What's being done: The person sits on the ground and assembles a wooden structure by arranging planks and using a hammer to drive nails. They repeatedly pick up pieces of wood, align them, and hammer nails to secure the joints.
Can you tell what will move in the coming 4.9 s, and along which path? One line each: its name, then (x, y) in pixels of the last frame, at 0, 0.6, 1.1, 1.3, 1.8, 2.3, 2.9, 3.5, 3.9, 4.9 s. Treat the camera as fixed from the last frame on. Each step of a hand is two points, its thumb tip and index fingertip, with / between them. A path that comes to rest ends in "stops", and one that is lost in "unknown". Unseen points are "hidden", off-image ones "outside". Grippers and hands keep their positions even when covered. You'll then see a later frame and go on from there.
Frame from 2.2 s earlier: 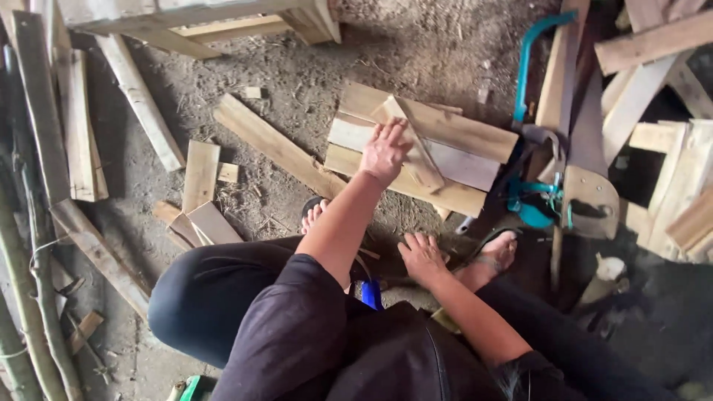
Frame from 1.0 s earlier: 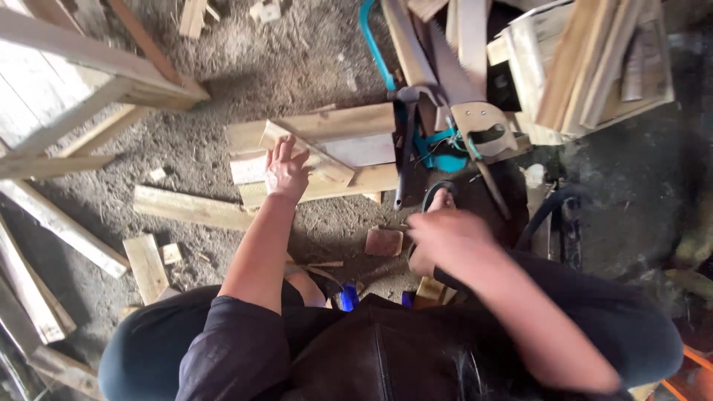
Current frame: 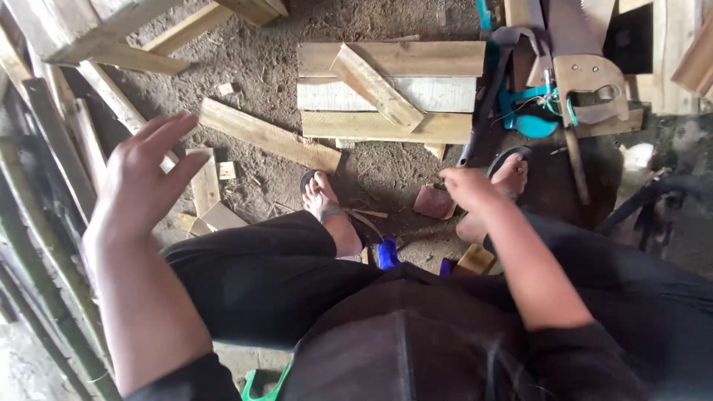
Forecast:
claw hammer: (492, 87) (492, 87) (492, 87) (492, 87) (492, 87) (492, 87) (492, 87) (492, 87) (492, 87) (492, 103)
left hand: (210, 158)/(195, 118) (163, 171)/(139, 123) (160, 158)/(141, 111) (169, 154)/(149, 107) (187, 156)/(180, 111) (197, 159)/(192, 116) (365, 149)/(363, 140) (370, 123)/(369, 116) (344, 72)/(340, 71) (354, 64)/(348, 66)
right hand: (454, 186)/(444, 180) (422, 213)/(419, 212) (416, 168)/(414, 170) (403, 167)/(412, 167) (403, 172)/(408, 171) (414, 170)/(418, 167) (366, 150)/(371, 149) (368, 122)/(371, 117) (466, 90)/(467, 79) (474, 141)/(482, 132)

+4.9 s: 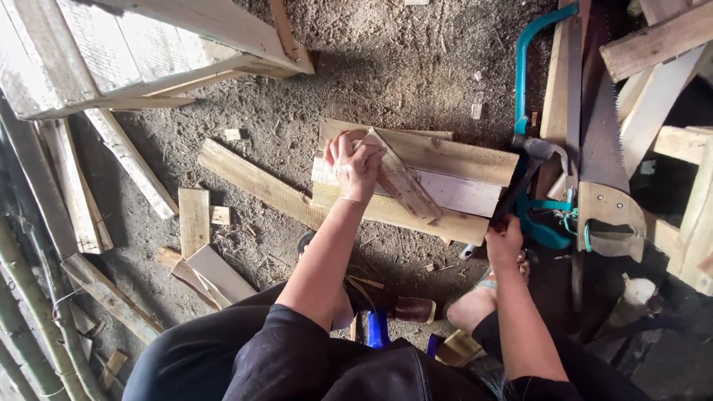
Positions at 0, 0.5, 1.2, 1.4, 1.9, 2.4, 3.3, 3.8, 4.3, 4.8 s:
claw hammer: (517, 189) (548, 194) (423, 185) (424, 185) (421, 185) (422, 183) (432, 175) (426, 178) (423, 182) (415, 185)
three-plank panel with diagonal brace: (412, 183) (412, 181) (403, 178) stops
left hand: (386, 150)/(379, 151) (387, 152)/(379, 153) (381, 150)/(377, 150) (383, 151)/(378, 151) (383, 153)/(377, 151) (382, 154)/(377, 153) (383, 161)/(375, 131) stops
right hand: (491, 225)/(500, 217) (521, 225)/(537, 226) (433, 221)/(441, 200) (433, 218)/(439, 198) (431, 216)/(437, 198) (433, 217)/(439, 198) (440, 219)/(449, 196) (436, 213)/(440, 195) (429, 217)/(435, 192) (422, 217)/(429, 191)

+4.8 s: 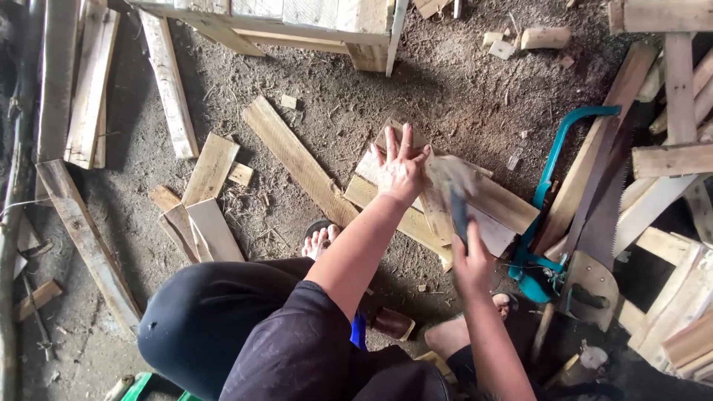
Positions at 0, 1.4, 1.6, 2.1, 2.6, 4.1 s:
claw hammer: (458, 208) (458, 200) (470, 198) (453, 202) (485, 210) (468, 213)
left hand: (424, 173)/(431, 148) (427, 181)/(430, 146) (425, 177)/(431, 146) (424, 170)/(431, 144) (420, 165)/(420, 133) (408, 167)/(430, 140)
right hand: (455, 238)/(472, 218) (459, 231)/(472, 213) (461, 230)/(476, 210) (453, 232)/(466, 212) (476, 237)/(489, 222) (462, 241)/(476, 221)

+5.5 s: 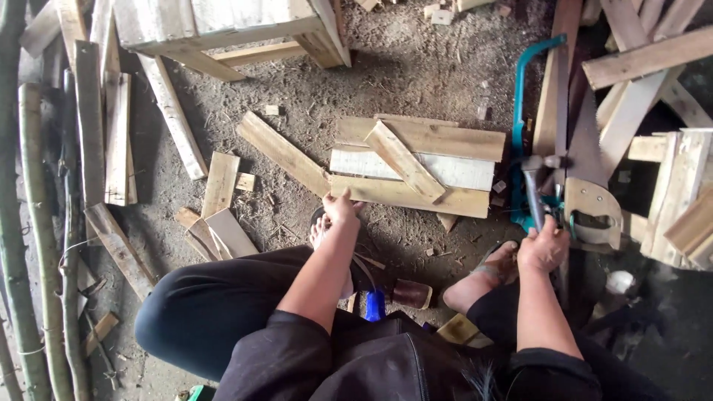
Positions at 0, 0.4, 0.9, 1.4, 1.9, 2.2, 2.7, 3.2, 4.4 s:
claw hammer: (536, 203) (523, 185) (520, 188) (520, 188) (525, 203) (525, 201) (505, 198) (453, 213) (451, 205)
three-plank panel with diagonal brace: (414, 165) (416, 167) (419, 162) (422, 158) (421, 155) (421, 153) (422, 152) (419, 144) (419, 145)
left hand: (347, 189)/(333, 192) (337, 175)/(325, 174) (337, 165)/(337, 164) (340, 155)/(339, 158) (341, 156)/(340, 163) (341, 156)/(341, 162) stops
right hand: (532, 229)/(547, 217) (507, 200)/(516, 192) (495, 177)/(495, 175) (493, 176)/(497, 173) (513, 224)/(528, 220) (519, 227)/(534, 221) (498, 211)/(501, 218) (449, 230)/(463, 235) (447, 221)/(458, 237)

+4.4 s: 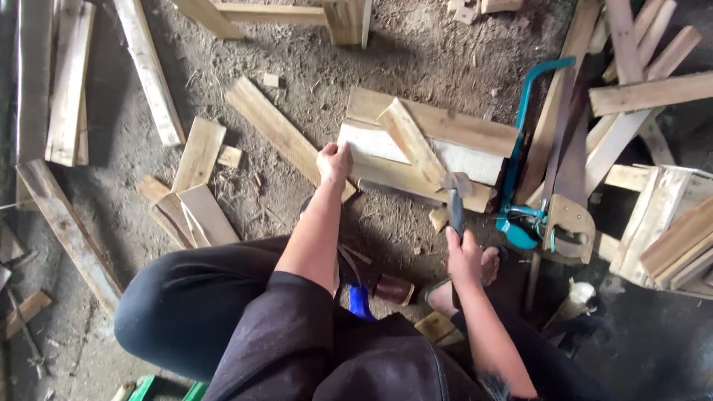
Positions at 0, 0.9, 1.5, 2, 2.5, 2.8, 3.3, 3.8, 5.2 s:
claw hammer: (456, 215) (479, 215) (472, 230) (403, 241) (400, 239) (400, 238) (413, 277) (432, 253) (432, 253)
three-plank panel with diagonal brace: (426, 149) (426, 151) (427, 156) (427, 162) (428, 157) (429, 161) (426, 163) (431, 165) (466, 122)
left hand: (347, 145)/(347, 151) (347, 146)/(347, 154) (352, 156)/(350, 165) (355, 159)/(352, 168) (357, 159)/(353, 168) (357, 159)/(354, 168) (351, 164)/(348, 169) (354, 164)/(352, 170) (311, 126)/(288, 131)
right hand: (448, 230)/(454, 247) (459, 227)/(466, 240) (460, 254)/(469, 266) (413, 266)/(424, 264) (412, 265)/(424, 260) (410, 261)/(423, 259) (422, 296)/(430, 285) (521, 201)/(525, 201) (550, 130)/(550, 128)

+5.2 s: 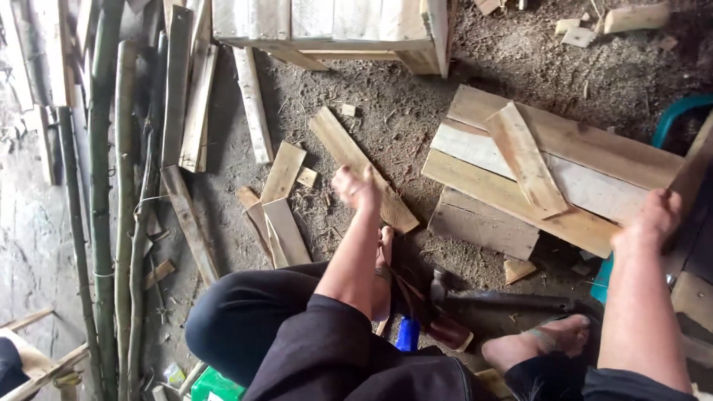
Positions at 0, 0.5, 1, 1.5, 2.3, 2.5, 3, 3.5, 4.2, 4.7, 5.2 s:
long plank with angled end: (361, 167) (358, 166) (369, 187) (390, 196) (420, 269) (415, 315) (367, 343) (331, 302) (319, 275) (326, 260) (324, 239)
small reddish nail container: (450, 332) (450, 332) (450, 332) (450, 332) (450, 332) (450, 332) (450, 332) (450, 332) (450, 332) (450, 332) (440, 304)
left hand: (372, 164)/(351, 166) (359, 170)/(354, 170) (350, 168)/(388, 161) (359, 193)/(401, 178) (334, 282)/(328, 265) (237, 338)/(246, 313) outside (305, 361)/(314, 346) (298, 313)/(298, 303) (307, 294)/(310, 283) (323, 274)/(317, 253)
right hand: (655, 193)/(656, 190) (643, 194)/(642, 190) (652, 204)/(656, 204) (444, 274)/(445, 257) outside outside (585, 328)/(588, 316) (500, 327)/(497, 324) (489, 273)/(487, 264) (603, 309)/(607, 302) (460, 312)/(461, 312)

